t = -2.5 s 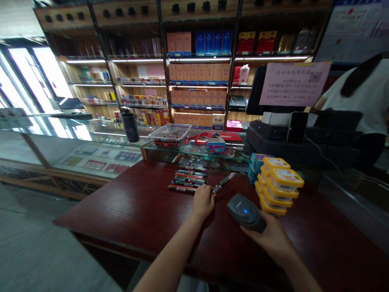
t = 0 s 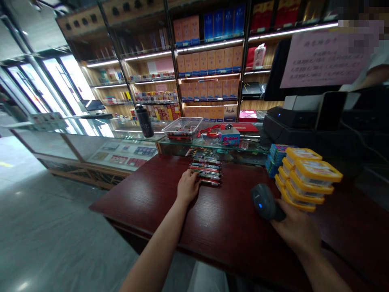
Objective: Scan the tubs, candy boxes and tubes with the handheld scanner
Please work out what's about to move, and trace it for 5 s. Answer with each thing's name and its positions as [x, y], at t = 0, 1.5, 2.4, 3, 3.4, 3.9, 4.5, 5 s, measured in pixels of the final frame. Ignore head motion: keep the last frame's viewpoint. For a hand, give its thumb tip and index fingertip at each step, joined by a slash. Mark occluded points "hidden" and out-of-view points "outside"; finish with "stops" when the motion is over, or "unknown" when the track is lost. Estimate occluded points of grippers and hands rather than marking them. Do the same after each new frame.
handheld barcode scanner: [266, 203] [263, 203] [263, 203] [264, 204] [264, 204] [268, 202] [338, 229] [309, 224]
yellow-lidded tub: [317, 173] [317, 173] [317, 173] [317, 173] [317, 173] [317, 173] [321, 165] [253, 173]
left hand: [199, 181]/[200, 175] [198, 181]/[204, 171] [200, 184]/[204, 173] [200, 189]/[205, 180] [197, 186]/[202, 177] [214, 184]/[219, 179] [306, 173]/[314, 168] [244, 176]/[247, 174]
right hand: [272, 212]/[272, 204] [273, 212]/[269, 203] [275, 212]/[269, 203] [274, 212]/[270, 204] [275, 212]/[270, 203] [281, 214]/[274, 205] [344, 248]/[334, 230] [309, 241]/[301, 225]

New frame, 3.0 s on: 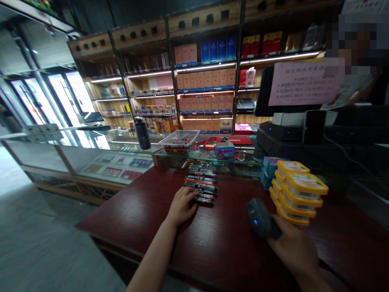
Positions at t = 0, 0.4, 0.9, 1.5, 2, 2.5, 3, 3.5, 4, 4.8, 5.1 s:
handheld barcode scanner: [260, 219] [260, 219] [264, 217] [333, 245] [304, 241] [278, 243] [275, 234] [268, 228] [273, 230] stops
yellow-lidded tub: [306, 186] [306, 186] [306, 186] [312, 179] [248, 187] [236, 194] [236, 195] [233, 186] [225, 173] stops
left hand: [196, 204]/[200, 194] [193, 201]/[198, 191] [209, 198]/[215, 193] [297, 187]/[304, 181] [238, 190]/[242, 188] [229, 199]/[231, 197] [228, 201]/[233, 198] [233, 190]/[234, 192] [233, 189]/[233, 179] [235, 189]/[236, 183] [234, 188]/[232, 177]
right hand: [270, 228]/[266, 219] [271, 228]/[266, 218] [277, 230]/[270, 220] [340, 266]/[330, 247] [305, 260]/[296, 242] [274, 258]/[273, 249] [284, 251]/[279, 242] [284, 242]/[273, 227] [288, 241]/[278, 225] stops

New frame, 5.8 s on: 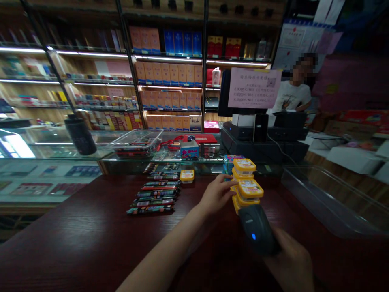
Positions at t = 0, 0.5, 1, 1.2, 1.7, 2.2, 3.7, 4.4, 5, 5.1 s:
handheld barcode scanner: [257, 230] [267, 229] [225, 231] [225, 230] [224, 219] [223, 225] [223, 223] [223, 224] [227, 226] [228, 227]
yellow-lidded tub: [250, 190] [229, 186] [194, 193] [194, 194] [194, 195] [186, 170] stops
yellow-lidded tub: [244, 166] [244, 166] [244, 166] [244, 166] [244, 166] [244, 166] [244, 166] [213, 175] [196, 195] [196, 194]
left hand: [235, 193]/[240, 184] [220, 189]/[224, 187] [188, 197]/[190, 195] [188, 197]/[191, 194] [187, 199]/[190, 195] [181, 176]/[185, 174] [212, 172]/[213, 164] [205, 180]/[208, 177] [191, 199]/[192, 198] [191, 199]/[192, 197]
right hand: [264, 241]/[260, 226] [268, 243]/[266, 228] [221, 246]/[222, 233] [222, 244]/[222, 230] [234, 229]/[231, 221] [237, 233]/[229, 222] [237, 231]/[229, 221] [236, 233]/[229, 222] [225, 240]/[224, 226] [226, 240]/[225, 226]

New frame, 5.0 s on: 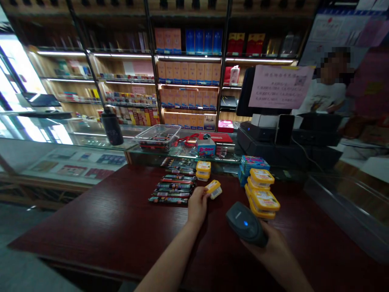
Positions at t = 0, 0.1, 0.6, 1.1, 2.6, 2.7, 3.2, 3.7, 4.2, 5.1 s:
yellow-lidded tub: [213, 190] [213, 189] [213, 189] [206, 162] [205, 158] stops
yellow-lidded tub: [261, 177] [261, 177] [261, 177] [261, 177] [260, 173] [255, 171] [214, 188] [213, 187] [208, 187] [205, 181]
left hand: [207, 194]/[209, 192] [208, 194]/[208, 192] [207, 194]/[209, 191] [200, 168]/[203, 166] [251, 178]/[257, 173] [244, 176]/[250, 170] [208, 193]/[209, 190] [207, 193]/[209, 190] [202, 192]/[205, 189] [204, 190]/[209, 182]
right hand: [243, 237]/[242, 223] [244, 237]/[243, 223] [253, 234]/[248, 222] [255, 232]/[248, 221] [256, 229]/[252, 226] [256, 230]/[251, 224] [252, 234]/[247, 223] [246, 239]/[244, 226] [256, 230]/[252, 219] [256, 234]/[251, 224]

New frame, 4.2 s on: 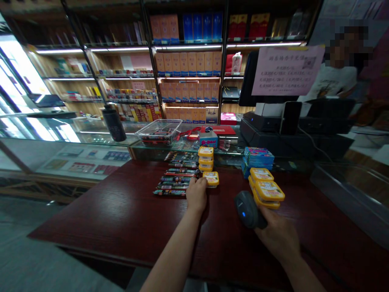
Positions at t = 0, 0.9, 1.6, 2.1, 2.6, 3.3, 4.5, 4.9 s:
handheld barcode scanner: [248, 210] [246, 214] [247, 217] [245, 214] [248, 219] [246, 216] [247, 221] [254, 222]
yellow-lidded tub: [269, 191] [269, 191] [271, 188] [233, 177] [218, 185] [211, 173] [206, 169] [206, 169]
left hand: [204, 184]/[207, 181] [207, 182]/[210, 174] [264, 193]/[266, 194] [224, 183]/[226, 180] [212, 192]/[213, 189] [204, 179]/[207, 175] [240, 178]/[245, 174] [254, 177]/[259, 174]
right hand: [259, 220]/[255, 210] [259, 223]/[254, 214] [258, 222]/[253, 214] [258, 225]/[252, 215] [246, 232]/[246, 221] [259, 226]/[253, 213] [262, 230]/[256, 224] [272, 232]/[260, 222]

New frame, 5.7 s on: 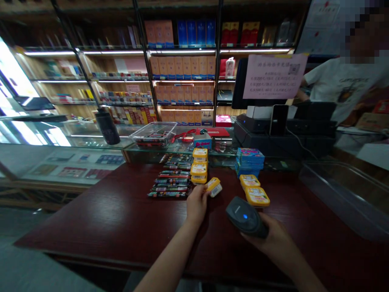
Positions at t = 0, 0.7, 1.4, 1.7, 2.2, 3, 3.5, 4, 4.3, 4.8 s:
handheld barcode scanner: [245, 217] [245, 216] [245, 218] [244, 218] [244, 228] [244, 227] [251, 217] [251, 217] [248, 208] [246, 214]
yellow-lidded tub: [213, 187] [216, 186] [199, 162] stops
yellow-lidded tub: [257, 197] [257, 197] [257, 197] [257, 197] [258, 194] [221, 193] [215, 189] [215, 190] [214, 189] [199, 144]
left hand: [208, 192]/[209, 190] [208, 192]/[211, 188] [191, 168]/[196, 163] [195, 169]/[198, 163] [251, 201]/[252, 196] [221, 204]/[219, 199] [213, 191]/[207, 190] [214, 193]/[207, 191] [214, 197]/[207, 193] [202, 149]/[193, 145]
right hand: [243, 230]/[242, 219] [258, 224]/[250, 214] [258, 226]/[250, 217] [257, 225]/[249, 218] [259, 232]/[250, 225] [260, 234]/[248, 224] [250, 231]/[249, 221] [253, 229]/[250, 216] [256, 219]/[252, 210] [257, 222]/[251, 213]

